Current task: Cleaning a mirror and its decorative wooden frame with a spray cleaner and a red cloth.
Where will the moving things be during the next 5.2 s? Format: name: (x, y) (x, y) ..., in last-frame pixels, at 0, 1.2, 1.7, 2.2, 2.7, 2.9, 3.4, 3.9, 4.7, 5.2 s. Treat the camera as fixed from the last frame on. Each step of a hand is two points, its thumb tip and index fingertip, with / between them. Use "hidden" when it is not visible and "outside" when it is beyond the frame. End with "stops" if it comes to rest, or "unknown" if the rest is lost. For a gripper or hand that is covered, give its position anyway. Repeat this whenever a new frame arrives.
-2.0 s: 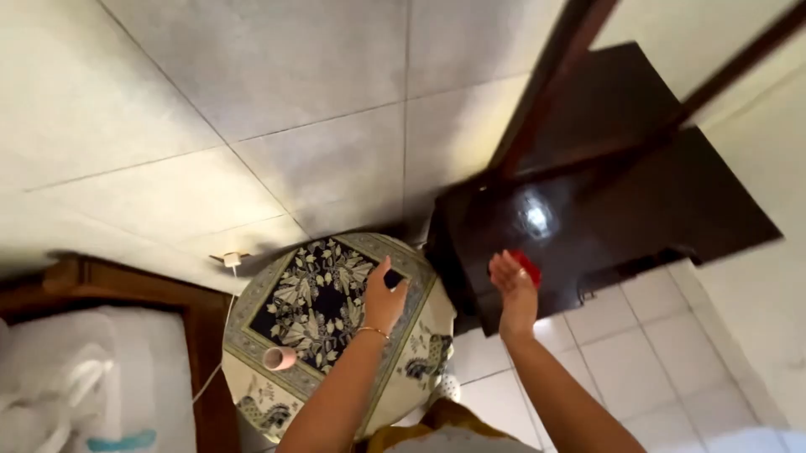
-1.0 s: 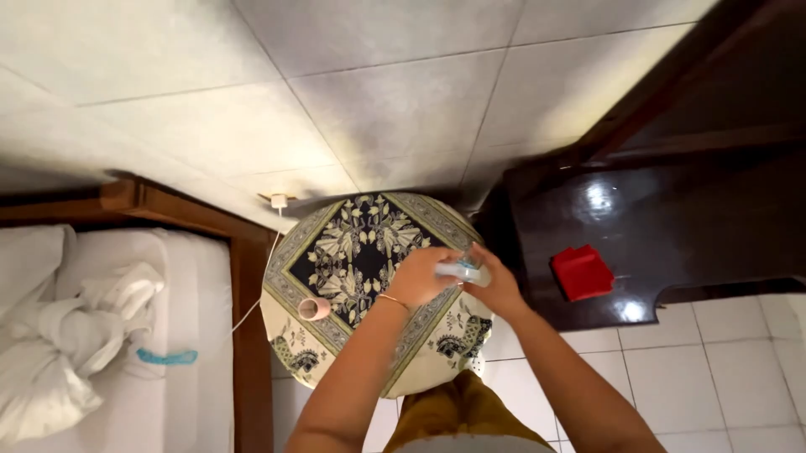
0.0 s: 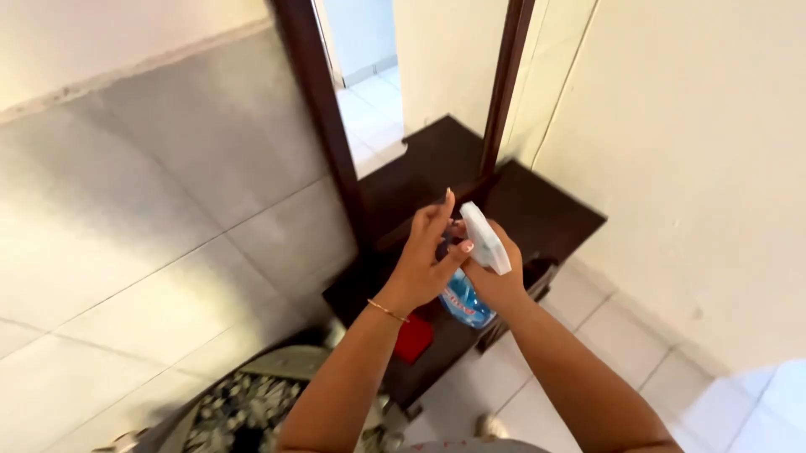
blue spray cleaner bottle: (472, 279) (518, 123) (422, 118) (451, 100) (482, 113) (447, 136) (434, 164) (473, 170) (484, 201) (472, 231)
left hand: (469, 246)/(451, 194) (420, 143)/(390, 109) (330, 71)/(303, 34) (330, 69)/(304, 38) (341, 78)/(316, 49) (345, 102)/(316, 76) (346, 125)/(323, 97) (340, 125)/(318, 100) (358, 155)/(330, 130) (359, 155)/(333, 131)
right hand: (459, 251)/(465, 220) (535, 44)/(529, 49) (405, 51)/(402, 49) (459, 37)/(457, 36) (496, 54)/(494, 52) (439, 87)/(438, 85) (426, 115)/(425, 111) (465, 119)/(466, 114) (476, 149)/(477, 150) (439, 187)/(442, 186)

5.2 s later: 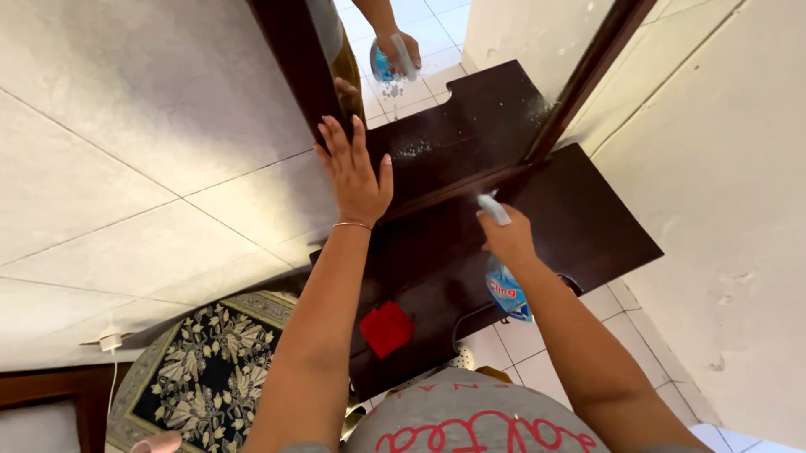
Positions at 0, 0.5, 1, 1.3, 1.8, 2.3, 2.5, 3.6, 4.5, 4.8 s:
blue spray cleaner bottle: (505, 274) (487, 242) (573, 139) (602, 125) (461, 263) (404, 296) (407, 300) (362, 284) stops
red cloth: (385, 328) (385, 328) (385, 328) (385, 328) (385, 328) (385, 328) (385, 328) (414, 318) (424, 288) (415, 263)
left hand: (385, 154)/(355, 119) (383, 162)/(349, 126) (381, 164)/(349, 127) (388, 164)/(357, 126) (402, 236)/(385, 198) (390, 286)/(389, 248) (394, 292)/(398, 272) (404, 325)/(399, 309) (413, 295)/(402, 284) (403, 266)/(384, 245)
right hand: (479, 213)/(483, 208) (467, 195)/(466, 190) (653, 72)/(643, 59) (705, 25)/(691, 20) (459, 210)/(461, 200) (398, 298)/(402, 274) (402, 305)/(403, 279) (428, 303)/(427, 285) (431, 294)/(445, 279) (438, 266)/(443, 246)

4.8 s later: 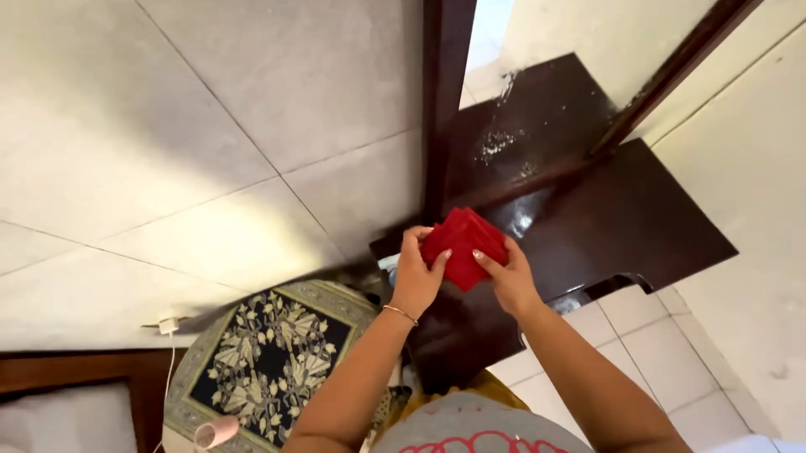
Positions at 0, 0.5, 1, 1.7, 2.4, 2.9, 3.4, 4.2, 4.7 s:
red cloth: (463, 248) (501, 279) (494, 280) (485, 319) (514, 305) (517, 309) (493, 300) (486, 298) (482, 289)
left hand: (448, 250)/(429, 231) (479, 271)/(483, 222) (455, 240)/(460, 210) (456, 247)/(453, 222) (452, 266)/(467, 240) (457, 248)/(461, 227) (445, 248)/(445, 236) (429, 241)/(435, 226) (455, 225)/(452, 208)
right hand: (480, 252)/(484, 233) (517, 234)/(494, 215) (505, 231)/(493, 211) (491, 244)/(490, 225) (545, 209)/(539, 205) (567, 205)/(552, 200) (562, 235)/(525, 223) (531, 233)/(547, 216) (497, 218)/(507, 213)

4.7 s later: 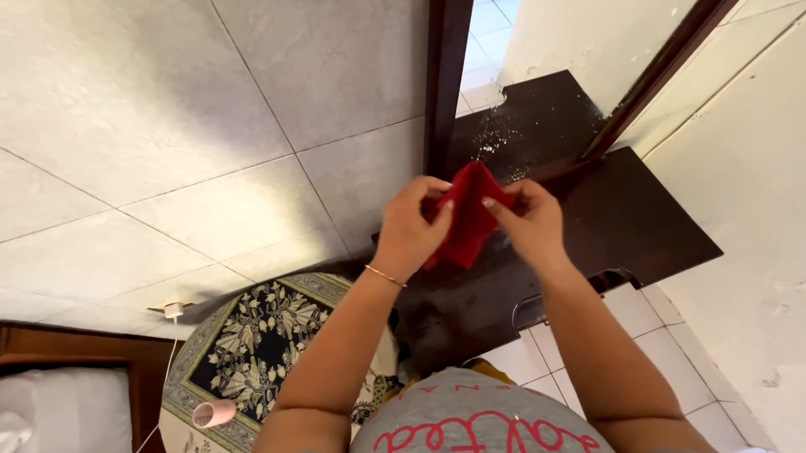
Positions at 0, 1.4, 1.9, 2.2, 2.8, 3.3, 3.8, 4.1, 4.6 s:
red cloth: (467, 216) (482, 237) (476, 231) (471, 254) (496, 232) (498, 238) (518, 222) (508, 222) (513, 146)
left hand: (449, 202)/(446, 186) (461, 233)/(442, 205) (450, 194)/(438, 184) (455, 232)/(481, 187) (475, 265)/(495, 258) (493, 221)/(460, 186) (505, 213)/(494, 199) (484, 187)/(490, 189) (464, 99)/(442, 41)
right hand: (488, 202)/(498, 198) (498, 215)/(494, 192) (481, 230)/(488, 186) (480, 227)/(474, 213) (516, 200)/(500, 181) (509, 222)/(506, 203) (516, 234)/(558, 166) (515, 231)/(555, 154) (536, 132)/(524, 117)

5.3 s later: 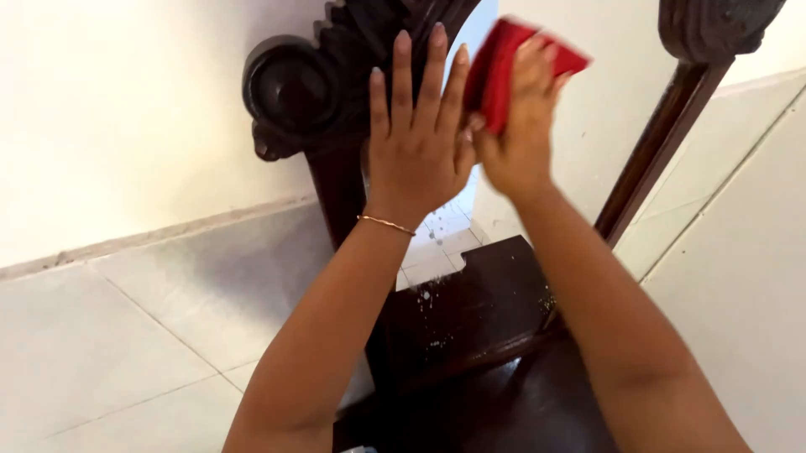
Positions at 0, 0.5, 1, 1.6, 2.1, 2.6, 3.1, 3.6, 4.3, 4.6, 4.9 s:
red cloth: (525, 70) (561, 22) (518, 51) (577, 14) (573, 15) (518, 44) (551, 101) (567, 22) (556, 33) (497, 76) (482, 90)
left hand: (458, 117)/(457, 47) (479, 84)/outside (482, 89)/(441, 1) (479, 92)/(438, 3) (484, 89)/outside (488, 96)/outside (473, 95)/(436, 12) (430, 161)/(396, 90) stops
right hand: (481, 110)/(523, 47) (504, 69)/outside (490, 85)/(495, 38) (534, 58)/(534, 8) (533, 56)/(532, 16) (489, 80)/(484, 32) (534, 131)/(528, 101) (532, 61)/(539, 6) (534, 86)/(524, 51) (479, 123)/(456, 85) (484, 122)/(464, 87)

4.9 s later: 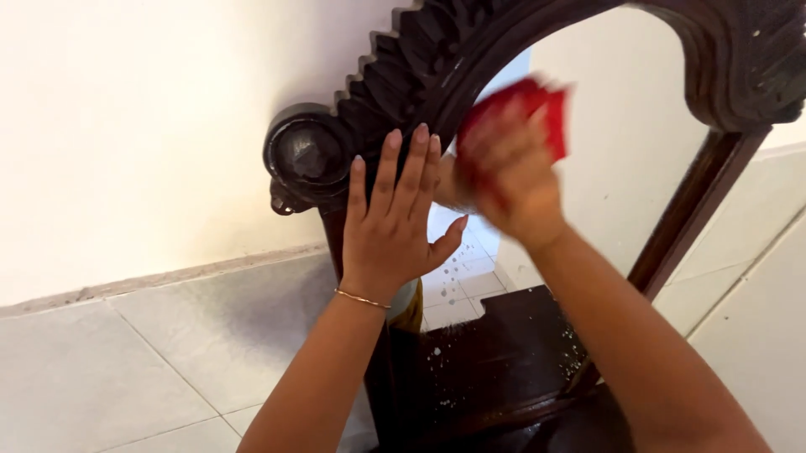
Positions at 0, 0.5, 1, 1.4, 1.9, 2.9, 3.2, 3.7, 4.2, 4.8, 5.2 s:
red cloth: (516, 133) (498, 176) (477, 202) (457, 207) (444, 216) (484, 238) (510, 164) (540, 162) (609, 76) (606, 52) (619, 53)
left hand: (461, 206)/(430, 140) (423, 230)/(398, 175) (419, 234)/(392, 180) (424, 259)/(389, 183) (417, 264)/(373, 193) (443, 225)/(407, 171) (445, 227)/(408, 172) (452, 227)/(421, 169) (487, 135)/(461, 58) (495, 140)/(460, 59) (498, 144)/(461, 61)
right hand: (517, 164)/(497, 131) (482, 203)/(464, 172) (466, 245)/(439, 221) (436, 244)/(423, 211) (420, 252)/(406, 228) (471, 271)/(455, 248) (484, 198)/(475, 155) (496, 172)/(535, 130) (555, 92)/(584, 55) (554, 78)/(580, 34) (565, 75)/(579, 43)

